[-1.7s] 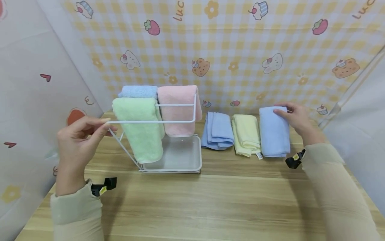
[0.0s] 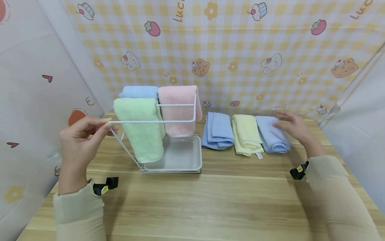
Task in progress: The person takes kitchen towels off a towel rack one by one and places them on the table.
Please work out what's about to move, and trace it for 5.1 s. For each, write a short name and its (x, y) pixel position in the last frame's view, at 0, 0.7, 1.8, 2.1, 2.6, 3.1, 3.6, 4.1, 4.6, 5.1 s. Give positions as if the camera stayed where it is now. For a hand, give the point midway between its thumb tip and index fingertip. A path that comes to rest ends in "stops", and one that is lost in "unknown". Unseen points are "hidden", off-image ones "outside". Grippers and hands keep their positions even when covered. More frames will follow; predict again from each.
light green towel: (141, 129) (141, 129) (141, 129) (141, 129) (141, 129) (142, 129) (146, 130) (146, 127) (155, 125) (166, 120)
right hand: (272, 116) (246, 104) (169, 91) (148, 98) (132, 105) (134, 109) (137, 106) (139, 102) (155, 99) (171, 95)

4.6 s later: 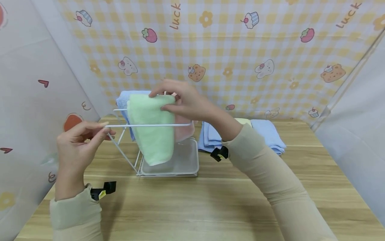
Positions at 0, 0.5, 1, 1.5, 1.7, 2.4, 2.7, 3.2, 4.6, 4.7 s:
light green towel: (153, 128) (163, 123) (170, 118) (177, 106) (183, 98) (202, 83) (213, 80) (227, 85) (232, 135) (232, 138)
right hand: (152, 103) (168, 99) (181, 94) (197, 85) (206, 79) (232, 70) (244, 68) (258, 69) (248, 115) (247, 119)

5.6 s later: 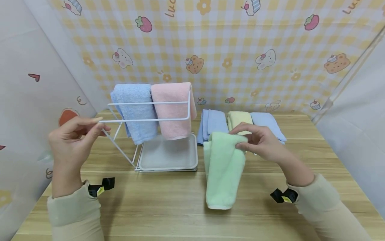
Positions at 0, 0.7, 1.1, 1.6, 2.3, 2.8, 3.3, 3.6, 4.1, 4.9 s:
light green towel: (224, 169) (218, 163) (215, 168) stops
right hand: (232, 143) (221, 139) (217, 142) (219, 142) (216, 121) (202, 101) (189, 86) (179, 86) (169, 90) (170, 89)

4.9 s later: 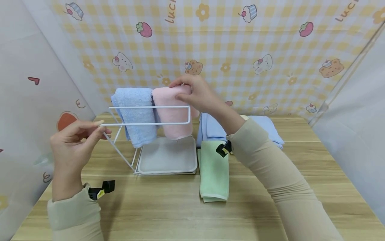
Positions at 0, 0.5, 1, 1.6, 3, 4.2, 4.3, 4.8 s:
pink towel: (174, 112) (172, 110) (172, 108) (176, 104) (190, 87) (211, 80) (215, 79) (231, 91)
right hand: (170, 92) (170, 89) (172, 86) (178, 82) (209, 72) (235, 70) (239, 69) (253, 77)

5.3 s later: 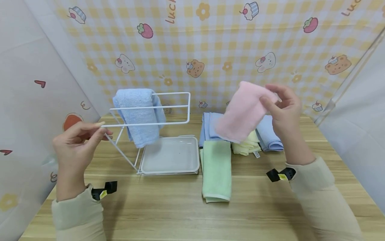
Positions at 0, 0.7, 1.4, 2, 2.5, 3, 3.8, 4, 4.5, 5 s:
pink towel: (245, 112) (255, 143) (254, 170) (247, 166) (244, 169) (245, 173) (240, 179) stops
right hand: (262, 91) (272, 122) (266, 148) (252, 143) (249, 146) (247, 151) (242, 131) (235, 124) (211, 105) (182, 89)

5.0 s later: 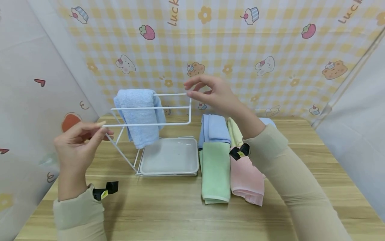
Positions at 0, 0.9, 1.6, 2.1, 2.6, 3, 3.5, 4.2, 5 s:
fluffy blue towel: (140, 117) (140, 117) (140, 117) (142, 119) (144, 116) (145, 114) (147, 110) (160, 95) (182, 82)
right hand: (184, 90) (148, 88) (138, 95) (140, 97) (141, 96) (142, 90) (147, 83) (167, 68) (199, 59)

